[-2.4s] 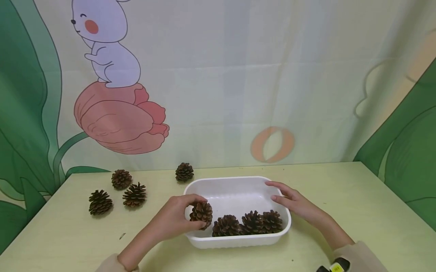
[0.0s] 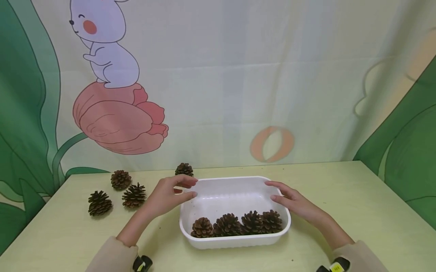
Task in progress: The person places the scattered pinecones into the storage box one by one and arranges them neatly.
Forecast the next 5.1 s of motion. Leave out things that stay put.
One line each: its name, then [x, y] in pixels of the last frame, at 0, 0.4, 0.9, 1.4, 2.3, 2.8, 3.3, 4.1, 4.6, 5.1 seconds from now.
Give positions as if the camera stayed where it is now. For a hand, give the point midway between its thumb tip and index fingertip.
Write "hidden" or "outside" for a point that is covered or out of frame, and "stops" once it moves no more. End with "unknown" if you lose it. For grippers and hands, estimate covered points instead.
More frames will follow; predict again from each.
brown pinecone: [184, 170] [184, 170] [184, 170] [184, 170] [184, 177] [179, 172] [183, 167] [209, 172] [226, 175] [247, 186]
left hand: [199, 184] [192, 169] [187, 161] [190, 163] [189, 170] [185, 165] [190, 162] [213, 167] [229, 171] [248, 179]

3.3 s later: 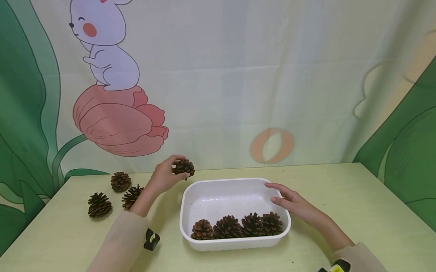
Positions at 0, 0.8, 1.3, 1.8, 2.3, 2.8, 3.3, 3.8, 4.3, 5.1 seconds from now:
brown pinecone: [183, 168] [209, 175] [226, 178] [246, 188] [256, 194] [260, 198] [266, 202] [267, 205] stops
left hand: [189, 163] [212, 169] [229, 173] [248, 181] [257, 188] [258, 191] [264, 197] [263, 198] [258, 194] [224, 184]

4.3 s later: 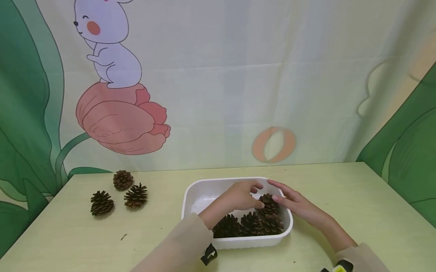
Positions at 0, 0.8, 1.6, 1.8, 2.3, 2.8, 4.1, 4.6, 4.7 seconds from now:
left hand: [260, 192] [226, 182] [184, 185] [176, 185] [160, 183] [152, 183] [147, 187] stops

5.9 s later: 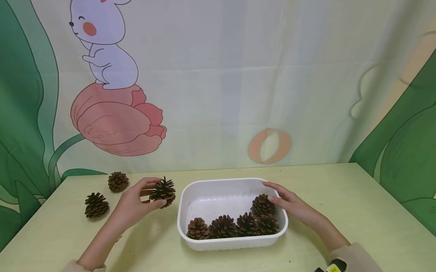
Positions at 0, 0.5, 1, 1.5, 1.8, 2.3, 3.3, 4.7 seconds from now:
dark spiky pinecone: [163, 192] [182, 190] [202, 190] [219, 194] [228, 197] [235, 202] [240, 206] [240, 207]
left hand: [169, 185] [185, 183] [205, 185] [221, 189] [230, 191] [236, 195] [239, 198] [208, 188]

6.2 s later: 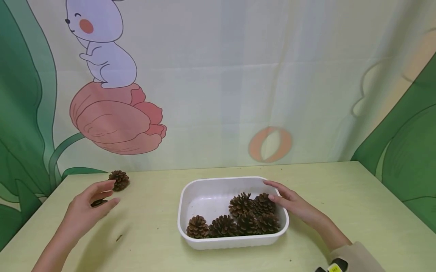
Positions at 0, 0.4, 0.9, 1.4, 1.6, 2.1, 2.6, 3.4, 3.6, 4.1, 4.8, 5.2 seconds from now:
dark brown pinecone: [98, 202] [98, 202] [98, 202] [98, 202] [98, 202] [97, 204] [96, 203] [105, 204] [110, 204] [127, 202] [150, 200] [166, 198]
left hand: [127, 184] [111, 184] [101, 186] [106, 187] [109, 188] [112, 190] [111, 190] [120, 191] [125, 191] [141, 190] [162, 188] [175, 186]

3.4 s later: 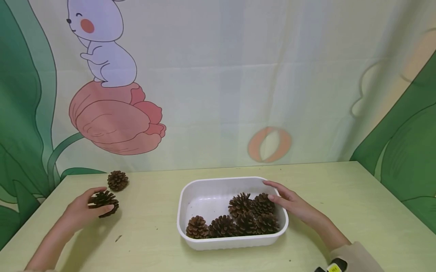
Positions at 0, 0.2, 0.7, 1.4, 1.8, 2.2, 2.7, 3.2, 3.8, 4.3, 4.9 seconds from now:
dark brown pinecone: [104, 203] [110, 203] [126, 201] [150, 198] [165, 195] [180, 195] [199, 194] [211, 197] [215, 201] stops
left hand: [119, 190] [124, 190] [140, 189] [161, 186] [175, 184] [189, 185] [207, 186] [218, 188] [222, 194] [222, 194] [225, 196]

